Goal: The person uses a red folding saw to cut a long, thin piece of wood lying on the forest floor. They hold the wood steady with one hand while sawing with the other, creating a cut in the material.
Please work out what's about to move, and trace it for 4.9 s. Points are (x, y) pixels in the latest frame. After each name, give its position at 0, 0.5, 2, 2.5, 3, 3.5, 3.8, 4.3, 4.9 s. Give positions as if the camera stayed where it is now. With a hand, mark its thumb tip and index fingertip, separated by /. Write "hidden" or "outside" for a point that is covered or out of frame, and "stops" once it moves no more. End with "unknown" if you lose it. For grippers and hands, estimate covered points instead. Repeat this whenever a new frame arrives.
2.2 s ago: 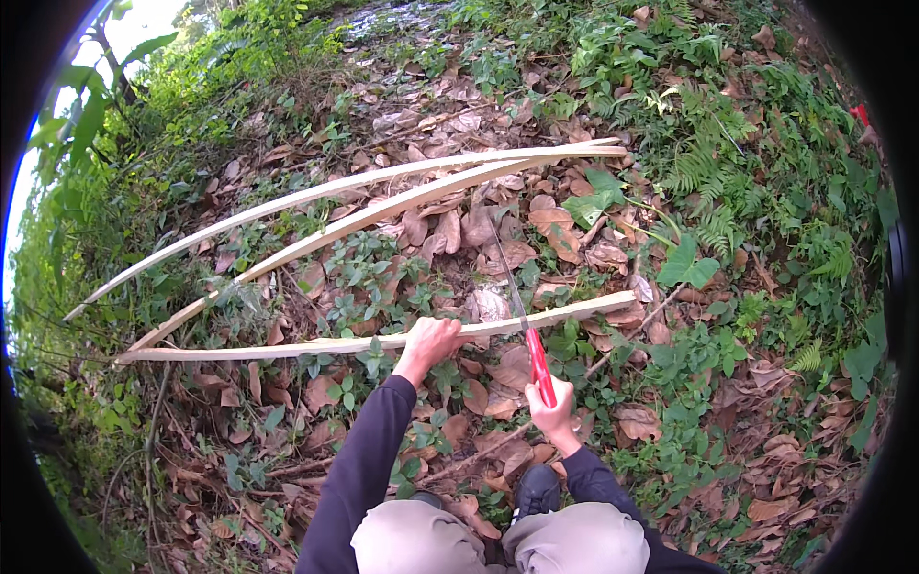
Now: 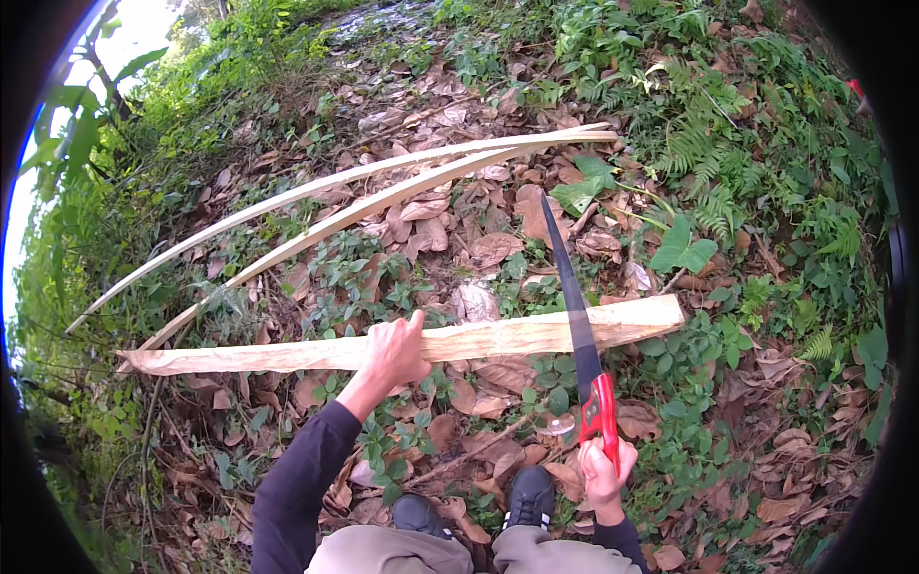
red-handled saw: (589, 362) (551, 375) (521, 382) (512, 366) (505, 360) (515, 352) (503, 356) (508, 342) (505, 355)
wide pale wooden slat: (402, 346) (369, 334) (377, 332) (374, 318) (366, 315) (367, 320) (376, 322) (374, 304) (376, 333)
left hand: (418, 357)/(411, 327) (466, 364)/(454, 313) (404, 335)/(394, 324) (409, 307)/(388, 309) (419, 324)/(385, 305) (415, 319)/(380, 326) (418, 316)/(382, 333) (425, 305)/(386, 304) (426, 314)/(388, 328)
right hand: (593, 448)/(597, 465) (559, 455)/(561, 465) (532, 450)/(537, 461) (527, 424)/(525, 438) (513, 410)/(513, 428) (506, 431)/(527, 430) (514, 414)/(522, 426) (509, 403)/(513, 414) (509, 409)/(512, 421)

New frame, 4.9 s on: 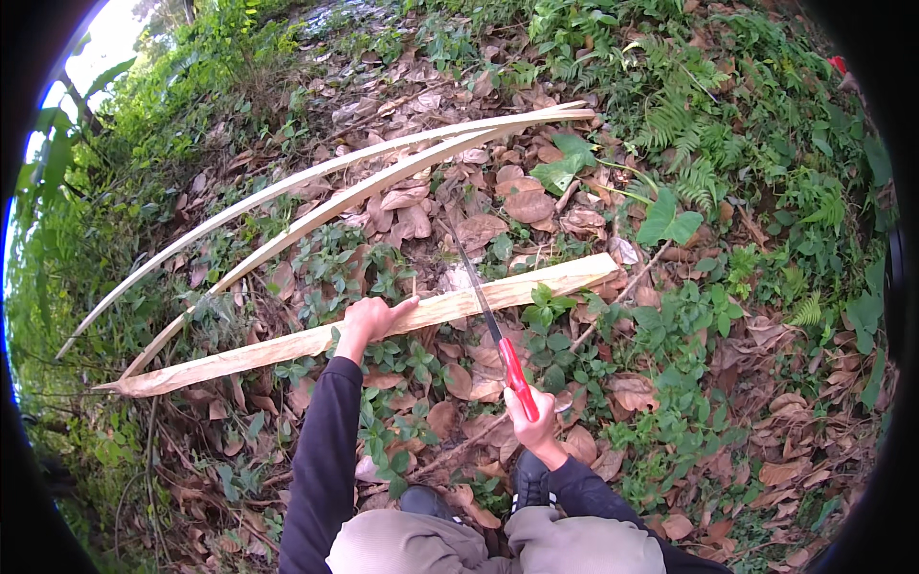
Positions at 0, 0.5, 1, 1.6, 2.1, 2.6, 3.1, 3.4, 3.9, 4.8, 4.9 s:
red-handled saw: (498, 337) (492, 343) (491, 326) (490, 345) (489, 336) (481, 308) (499, 352) (480, 317) (484, 314) (501, 323) (507, 324)
wide pale wooden slat: (366, 326) (365, 324) (366, 317) (364, 319) (357, 320) (354, 320) (349, 318) (346, 317) (348, 317) (291, 334) (292, 334)
left hand: (414, 302)/(378, 320) (433, 322)/(406, 302) (429, 315)/(402, 297) (431, 317)/(403, 299) (434, 315)/(405, 296) (428, 314)/(400, 298) (434, 312)/(406, 294) (430, 314)/(403, 295) (426, 315)/(404, 295) (328, 314)/(302, 328) (325, 313)/(298, 332)
right hand: (507, 390)/(511, 402) (496, 397)/(505, 409) (502, 383)/(509, 395) (491, 405)/(502, 417) (498, 395)/(507, 406) (493, 359)/(501, 371) (513, 413)/(519, 423) (490, 374)/(498, 385) (498, 366)/(503, 376) (535, 383)/(542, 391) (536, 381)/(544, 391)

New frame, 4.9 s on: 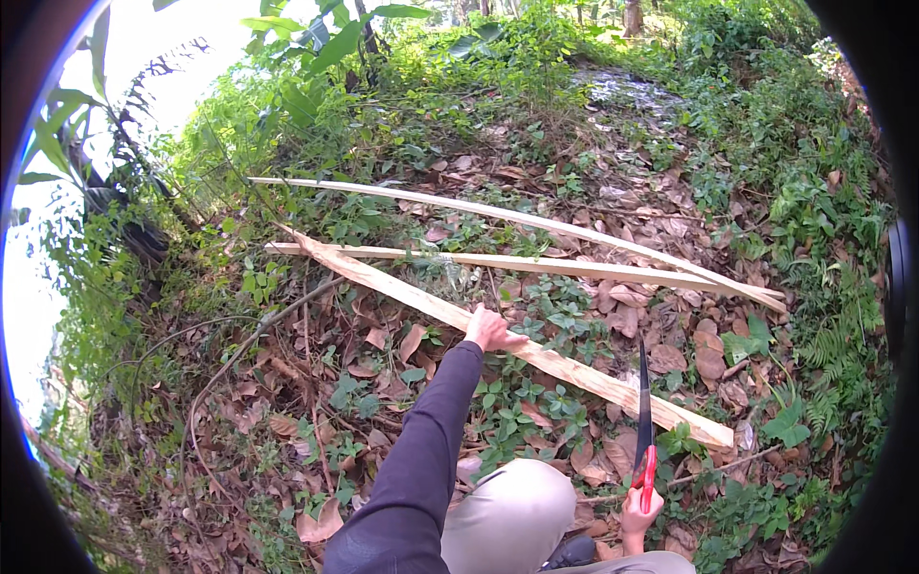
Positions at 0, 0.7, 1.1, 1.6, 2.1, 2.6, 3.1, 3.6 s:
red-handled saw: (646, 435) (648, 452) (635, 461) (630, 460) (647, 437) (680, 430) (657, 431) (644, 435)
wide pale wooden slat: (488, 333) (441, 360) (497, 388) (518, 381) (532, 359) (497, 326) (460, 341) (524, 364)
left hand: (526, 337)/(491, 334) (512, 372)/(473, 370) (501, 377)/(464, 377) (578, 419)/(569, 383) (578, 391)/(567, 362) (616, 380)/(597, 350) (598, 394)/(579, 366) (587, 396)/(571, 369)
right hand: (634, 488)/(633, 498) (642, 496)/(644, 508) (619, 512)/(620, 523) (614, 506)/(604, 516) (633, 489)/(629, 506) (671, 492)/(668, 512) (655, 485)/(655, 504) (619, 492)/(622, 499)

